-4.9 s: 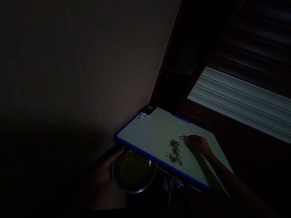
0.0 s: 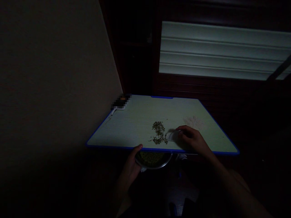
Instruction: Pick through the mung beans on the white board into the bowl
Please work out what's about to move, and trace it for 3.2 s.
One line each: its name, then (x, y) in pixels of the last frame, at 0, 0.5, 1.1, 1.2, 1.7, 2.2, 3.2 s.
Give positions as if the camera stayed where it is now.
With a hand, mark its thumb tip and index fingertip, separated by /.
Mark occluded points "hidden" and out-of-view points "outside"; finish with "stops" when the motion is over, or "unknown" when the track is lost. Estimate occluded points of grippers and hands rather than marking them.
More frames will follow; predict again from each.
small clear plastic scoop: (172, 135) (171, 137) (171, 139) (171, 139) (175, 138) (172, 143) (174, 137)
right hand: (177, 134)/(176, 130) (177, 136)/(175, 132) (175, 139)/(174, 135) (176, 139)/(174, 134) (181, 138)/(180, 135) (177, 142)/(175, 139) (181, 136)/(180, 133)

